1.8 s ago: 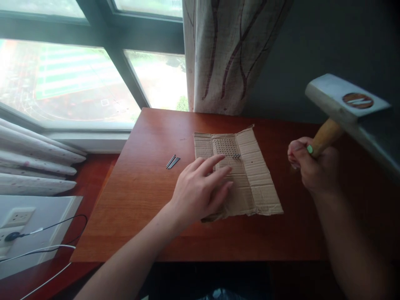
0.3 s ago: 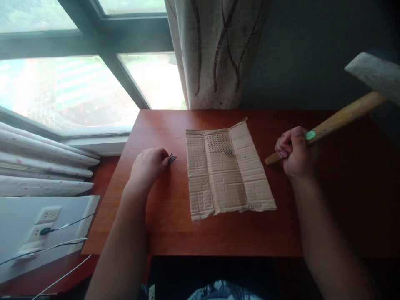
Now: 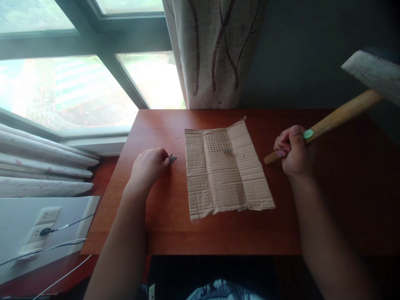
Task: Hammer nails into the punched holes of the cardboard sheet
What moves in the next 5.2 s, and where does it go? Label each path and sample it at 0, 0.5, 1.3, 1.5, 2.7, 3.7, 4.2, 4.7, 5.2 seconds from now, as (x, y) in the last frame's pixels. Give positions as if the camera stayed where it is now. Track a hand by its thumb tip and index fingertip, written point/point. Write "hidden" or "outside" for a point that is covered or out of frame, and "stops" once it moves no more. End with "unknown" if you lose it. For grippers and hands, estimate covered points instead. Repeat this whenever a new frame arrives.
wooden-handled hammer: (334, 119) (333, 120) (331, 118) (332, 117) (331, 117) (285, 129) (265, 141) stops
steel nail: (169, 157) (165, 153) (221, 144) (220, 144) (221, 147) (222, 149) stops
left hand: (169, 159)/(168, 163) (168, 155)/(166, 155) (221, 145)/(219, 145) (217, 146)/(217, 146) (218, 147)/(219, 148) (219, 149)/(221, 149) stops
right hand: (292, 126)/(285, 144) (294, 126)/(285, 144) (295, 126)/(283, 142) (295, 126)/(283, 143) (293, 126)/(283, 143) (289, 150)/(308, 163) (279, 154)/(306, 166) (279, 156)/(306, 169) (278, 157)/(303, 171)

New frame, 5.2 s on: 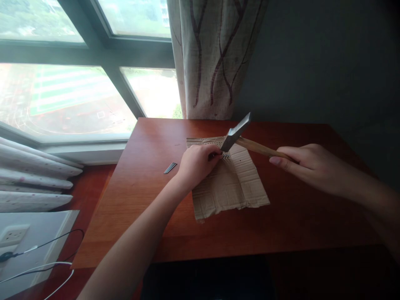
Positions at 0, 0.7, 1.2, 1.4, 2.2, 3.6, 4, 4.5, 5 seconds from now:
wooden-handled hammer: (258, 148) (263, 146) (260, 148) (255, 151) (254, 151) (297, 117) (301, 129) stops
left hand: (218, 155)/(221, 157) (226, 184)/(224, 170) (223, 183)/(224, 170) (223, 183)/(224, 170) (224, 184)/(224, 170) (184, 157)/(184, 152) (168, 166)/(168, 168) (171, 167)/(170, 169) (167, 166)/(166, 172)
right hand: (269, 160)/(289, 172) (272, 158)/(296, 170) (268, 162)/(290, 173) (265, 162)/(287, 174) (262, 163)/(284, 175) (273, 126)/(274, 144) (275, 131)/(276, 150) (275, 134)/(276, 151) (275, 135)/(274, 152)

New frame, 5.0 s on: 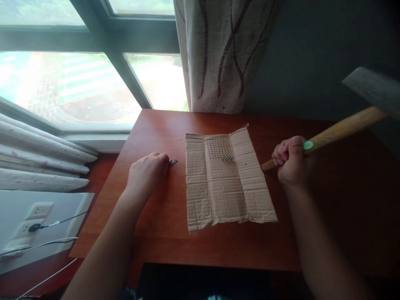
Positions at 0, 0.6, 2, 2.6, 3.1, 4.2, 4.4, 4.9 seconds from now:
wooden-handled hammer: (334, 133) (336, 131) (336, 131) (335, 131) (334, 131) (334, 131) (332, 131) (294, 134)
steel nail: (169, 163) (191, 153) (219, 153) (218, 153) (219, 154) (221, 155) stops
left hand: (167, 162)/(165, 167) (193, 158)/(192, 153) (219, 155)/(217, 154) (217, 155)/(217, 153) (218, 154)/(218, 154) (217, 157)/(219, 157) stops
right hand: (293, 136)/(290, 156) (295, 136)/(292, 156) (297, 135)/(289, 155) (296, 135)/(289, 155) (295, 136)/(289, 155) (295, 136)/(289, 156) (295, 135)/(288, 154) (292, 148)/(286, 162)

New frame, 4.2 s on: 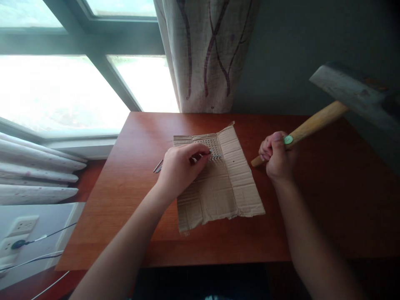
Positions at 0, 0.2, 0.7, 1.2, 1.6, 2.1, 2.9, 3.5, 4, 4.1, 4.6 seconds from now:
wooden-handled hammer: (310, 126) (309, 126) (276, 130) (254, 145) (252, 143) (251, 145) (247, 149) (251, 146) (246, 148) (241, 152) (242, 152)
left hand: (205, 156)/(208, 157) (205, 157)/(207, 157) (205, 157)/(209, 157) (205, 156)/(209, 156) (205, 157)/(209, 157) (205, 157)/(209, 158) (204, 157)/(209, 155) (209, 181)/(212, 172) stops
right hand: (276, 132)/(273, 151) (276, 131)/(272, 150) (275, 144)/(271, 157) (267, 157)/(293, 172) (266, 156)/(293, 170) (263, 159)/(288, 175) (261, 160)/(286, 176) (264, 159)/(291, 175) (257, 162)/(286, 177) (256, 163)/(284, 178) (254, 164)/(282, 178)

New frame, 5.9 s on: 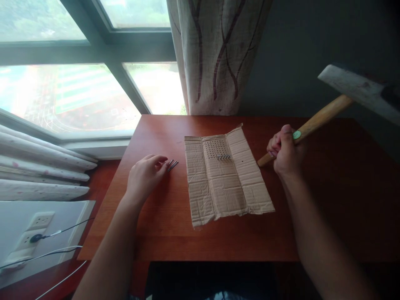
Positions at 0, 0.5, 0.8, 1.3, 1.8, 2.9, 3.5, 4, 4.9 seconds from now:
wooden-handled hammer: (315, 122) (306, 120) (308, 120) (314, 119) (315, 120) (314, 120) (313, 120) (313, 120) (272, 130)
steel nail: (169, 165) (169, 164) (169, 163) (185, 142) (215, 152) (216, 152) stops
left hand: (168, 162)/(168, 162) (170, 163)/(167, 167) (166, 163)/(165, 168) (185, 147)/(182, 144) (213, 155)/(214, 152) (214, 155)/(214, 153) (214, 155)/(214, 153) stops
right hand: (287, 123)/(281, 144) (280, 129)/(279, 148) (282, 129)/(278, 149) (285, 128)/(282, 149) (286, 129)/(282, 149) (286, 130)/(281, 149) (284, 130)/(281, 150) (284, 130)/(281, 150) (274, 146)/(284, 156)

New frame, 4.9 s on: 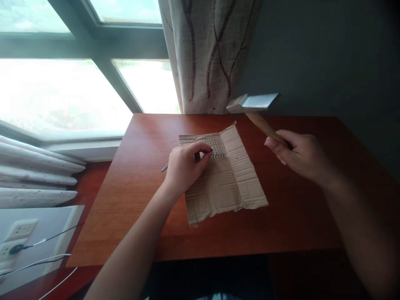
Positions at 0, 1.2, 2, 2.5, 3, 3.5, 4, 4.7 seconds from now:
wooden-handled hammer: (265, 127) (254, 137) (247, 145) (249, 145) (249, 144) (245, 147) (237, 151) (245, 144)
left hand: (208, 153)/(211, 154) (208, 154)/(211, 154) (208, 156)/(211, 155) (205, 157)/(208, 153) (212, 179)/(214, 167) (212, 178)/(215, 167) (212, 178)/(214, 167) (211, 175)/(214, 167)
right hand: (266, 143)/(276, 152) (263, 153)/(288, 165) (259, 157)/(282, 170) (261, 159)/(284, 171) (260, 160)/(284, 170) (254, 161)/(279, 172) (249, 163)/(271, 173) (254, 158)/(273, 170)

